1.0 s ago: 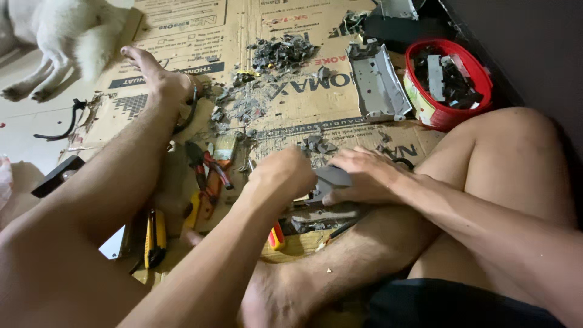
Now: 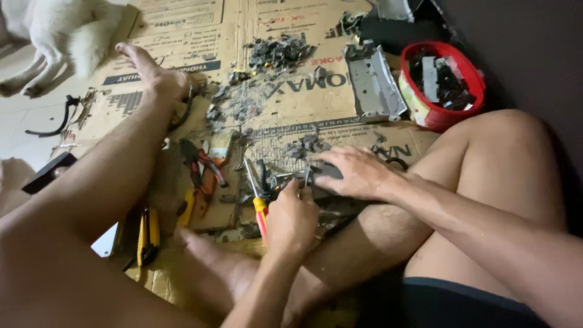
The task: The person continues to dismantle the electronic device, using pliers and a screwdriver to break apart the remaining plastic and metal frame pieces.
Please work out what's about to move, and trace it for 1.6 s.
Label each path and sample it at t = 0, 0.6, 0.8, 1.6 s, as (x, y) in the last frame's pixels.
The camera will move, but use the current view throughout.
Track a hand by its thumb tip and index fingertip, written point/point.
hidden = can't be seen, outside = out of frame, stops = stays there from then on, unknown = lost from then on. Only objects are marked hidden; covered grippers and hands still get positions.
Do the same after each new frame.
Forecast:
small yellow-handled screwdriver: hidden hidden (280, 171) (300, 164)
left hand: (306, 188)/(308, 184) (295, 184)/(301, 198) (274, 163)/(292, 160) (292, 156)/(315, 146)
right hand: (315, 180)/(314, 160) (325, 142)/(338, 130) (317, 158)/(323, 138) (302, 200)/(317, 131)

